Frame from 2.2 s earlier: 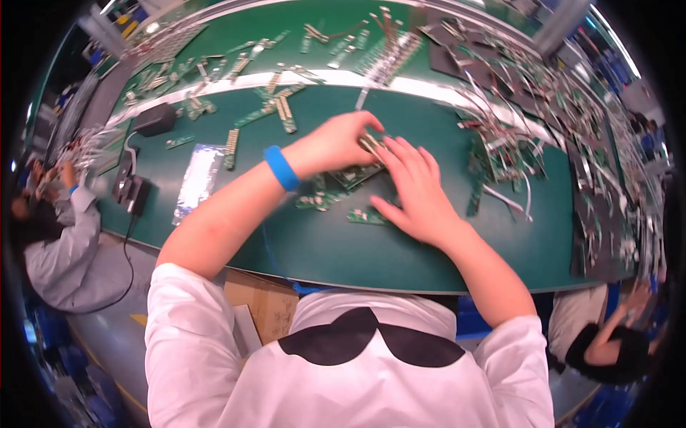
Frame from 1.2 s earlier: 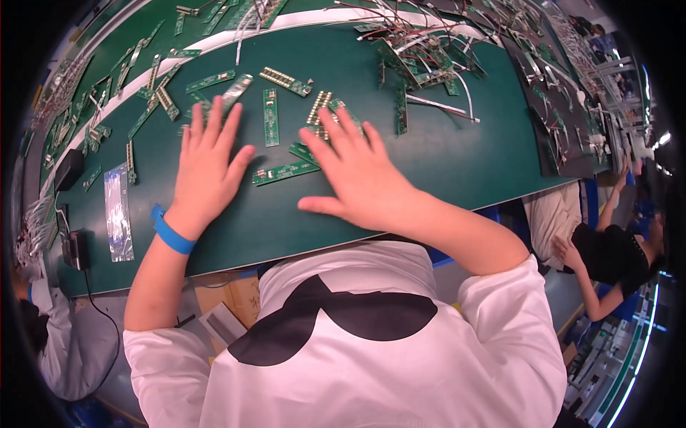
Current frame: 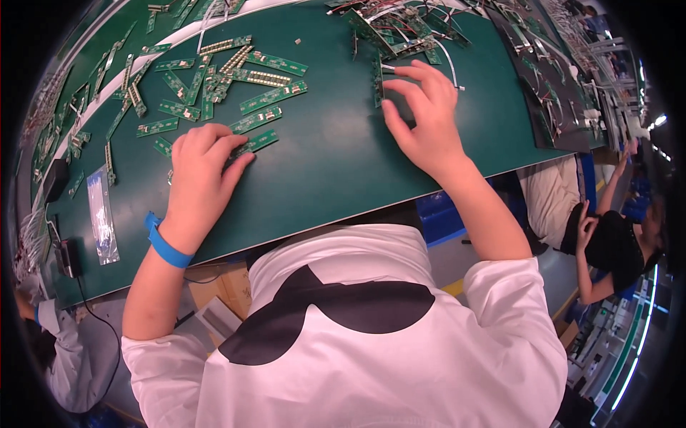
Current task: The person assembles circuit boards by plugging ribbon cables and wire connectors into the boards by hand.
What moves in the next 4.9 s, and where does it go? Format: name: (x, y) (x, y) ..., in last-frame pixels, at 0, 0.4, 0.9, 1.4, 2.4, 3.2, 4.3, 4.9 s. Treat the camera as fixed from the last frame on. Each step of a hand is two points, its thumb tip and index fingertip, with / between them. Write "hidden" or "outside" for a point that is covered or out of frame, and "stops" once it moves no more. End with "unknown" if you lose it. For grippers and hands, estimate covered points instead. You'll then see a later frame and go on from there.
green circuit board strip: (253, 144) (303, 153) (316, 142) (302, 126) (306, 140) (314, 149) (297, 130) (298, 133)
circuit board with ribbon cable and red-black wire: (378, 83) (378, 83) (378, 83) (378, 83) (378, 83) (375, 88) (323, 115) (326, 119)
left hand: (243, 158)/(240, 140) (286, 151)/(293, 148) (275, 143)/(291, 120) (278, 143)/(283, 119) (284, 161)/(287, 131) (291, 164)/(295, 134) (279, 143)/(283, 120) (279, 144)/(284, 123)
right hand: (387, 107)/(390, 89) (305, 144)/(316, 166) (318, 162)/(325, 128) (294, 110)/(309, 138) (407, 62)/(395, 72) (394, 66)/(391, 40) (326, 118)/(332, 114) (322, 125)/(328, 117)

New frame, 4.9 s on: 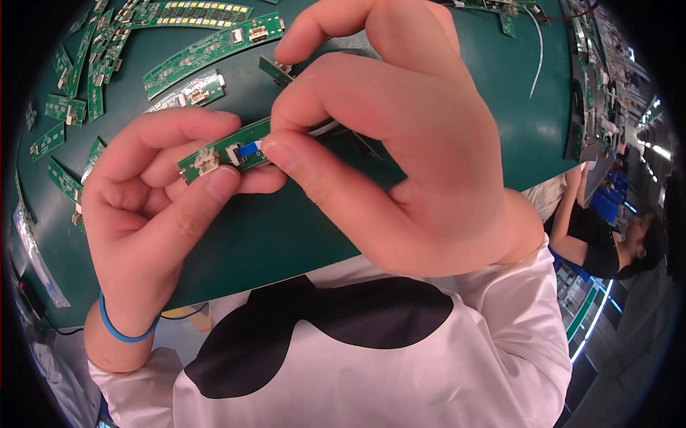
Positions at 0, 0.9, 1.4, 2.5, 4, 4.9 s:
green circuit board strip: (253, 143) (262, 146) (270, 137) (229, 214) (199, 322) (195, 229)
circuit board with ribbon cable and red-black wire: (316, 105) (317, 104) (273, 78) hidden (341, 208) (352, 189)
left hand: (214, 180)/(222, 118) (222, 194)/(232, 131) (216, 186)/(222, 119) (205, 293)/(185, 157) (218, 360)/(153, 266) (205, 272)/(138, 131)
right hand: (311, 139)/(331, 129) (288, 157)/(309, 134) (287, 161)/(311, 127) (257, 206)/(275, 185) (191, 48)/(200, 30) (228, 200)/(256, 208)

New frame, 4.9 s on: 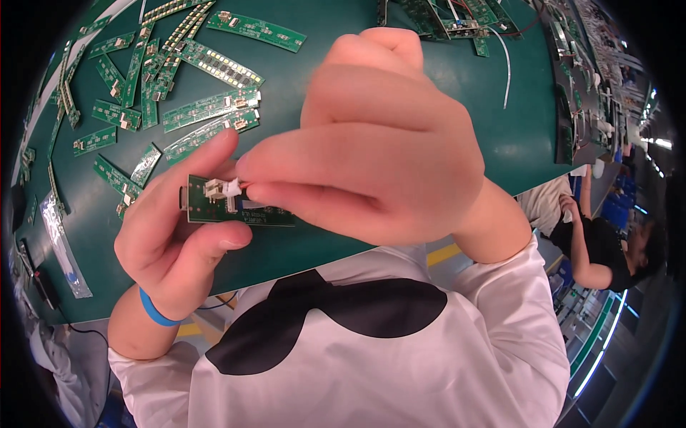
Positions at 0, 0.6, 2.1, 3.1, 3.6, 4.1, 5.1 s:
green circuit board strip: (247, 208) (245, 198) (225, 168) (554, 159) (567, 134) (562, 103) (574, 116)
circuit board with ribbon cable and red-black wire: (355, 189) (359, 178) (352, 81) (559, 108) (576, 100) (571, 71) hidden
left hand: (248, 242)/(211, 138) (253, 231)/(226, 133) (207, 158)/(212, 111) (206, 110)/(224, 78) (210, 115)/(226, 93) (213, 119)/(226, 102) (241, 129)/(250, 109)
right hand: (277, 183)/(295, 185) (267, 205)/(295, 203) (240, 163)/(247, 149) (577, 125)/(563, 118) (587, 112)/(577, 105) (585, 87)/(575, 82) (575, 118)/(579, 107)

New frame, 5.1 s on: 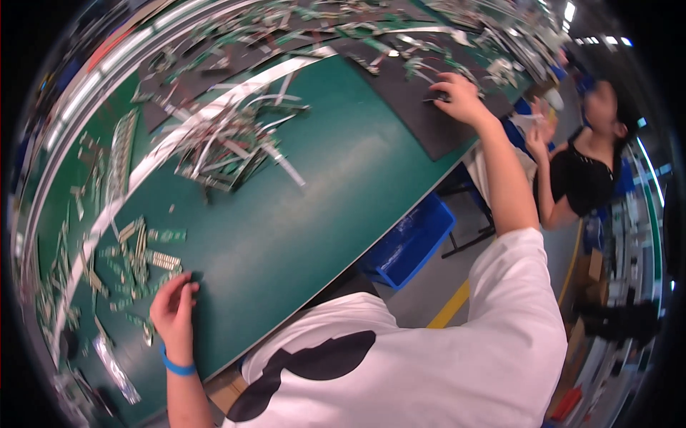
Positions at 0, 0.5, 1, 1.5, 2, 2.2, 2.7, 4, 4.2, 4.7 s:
green circuit board strip: hidden (163, 286) (156, 260) (158, 242) (164, 282) (162, 273) (192, 315) (217, 324) (218, 327) (198, 293)
left hand: (185, 286)/(185, 275) (161, 306)/(171, 301) (156, 283)/(124, 269) (154, 271)/(151, 269) (188, 299)/(192, 300) (192, 308)/(195, 304) (197, 323)/(189, 317) (217, 344)/(214, 342) (216, 346)/(215, 342) (188, 305)/(183, 295)
right hand: (436, 101)/(432, 87) (193, 269)/(202, 258) (168, 262)/(169, 249) (163, 243)/(164, 229) (167, 297)/(164, 288) (163, 270)/(161, 274) (198, 311)/(203, 309) (218, 325)/(213, 322) (216, 325)/(211, 322) (260, 202)/(244, 196)

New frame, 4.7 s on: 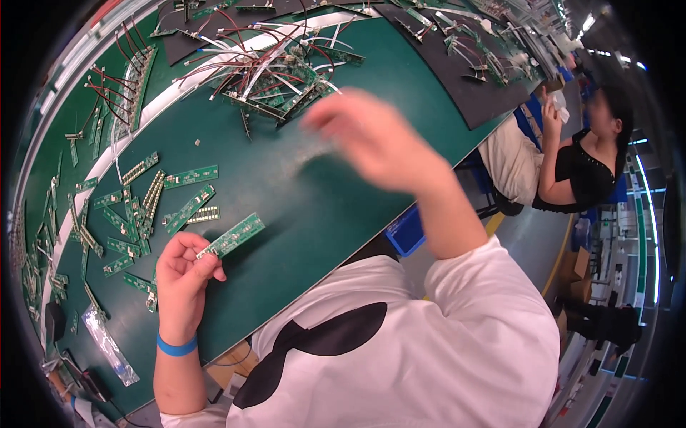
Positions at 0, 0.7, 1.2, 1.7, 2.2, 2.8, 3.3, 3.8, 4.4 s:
green circuit board strip: (230, 239) (223, 224) (225, 224) (225, 222) (225, 220) (228, 229) (231, 232) stops
circuit board with ribbon cable and red-black wire: (327, 91) (327, 91) (330, 90) (342, 75) (291, 213) (262, 211) hidden hidden hidden
left hand: (213, 255)/(206, 244) (200, 237)/(197, 231) (203, 239)/(201, 232) unknown
right hand: (333, 132)/(315, 122) (348, 91)/(330, 83) (339, 76)/(333, 72) (385, 8)/(377, 7) (296, 138)/(297, 137) (241, 221)/(244, 213) (257, 226)/(261, 219) (261, 223)/(266, 219) (261, 226)/(266, 223)

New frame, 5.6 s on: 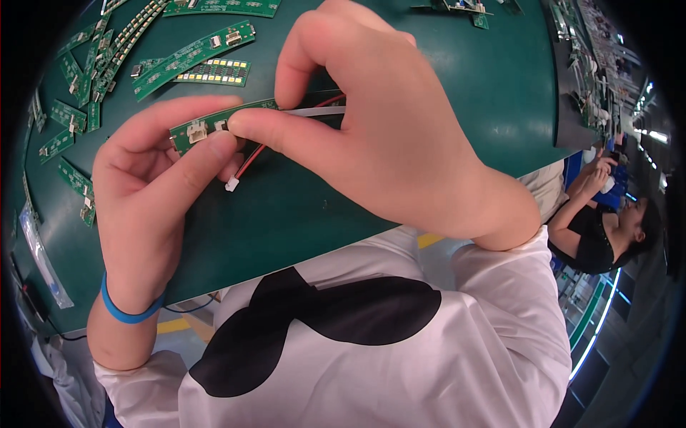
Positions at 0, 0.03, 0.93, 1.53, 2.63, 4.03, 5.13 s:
green circuit board strip: (241, 116) (239, 115) (209, 129) (186, 197) (174, 136) (206, 129) (224, 131)
circuit board with ribbon cable and red-black wire: hidden hidden (376, 168) (355, 174) (298, 92) hidden hidden
left hand: (219, 144)/(230, 96) (217, 143)/(228, 97) (183, 180)/(178, 91) (216, 219)/(177, 145) (154, 165)/(145, 77) (206, 162)/(212, 88) (223, 155)/(238, 60)
right hand: (263, 118)/(299, 98) (262, 122)/(298, 102) (279, 89)/(302, 114) (317, 107)/(330, 105) outside/(299, 1) (285, 141)/(318, 152) (306, 142)/(326, 156)

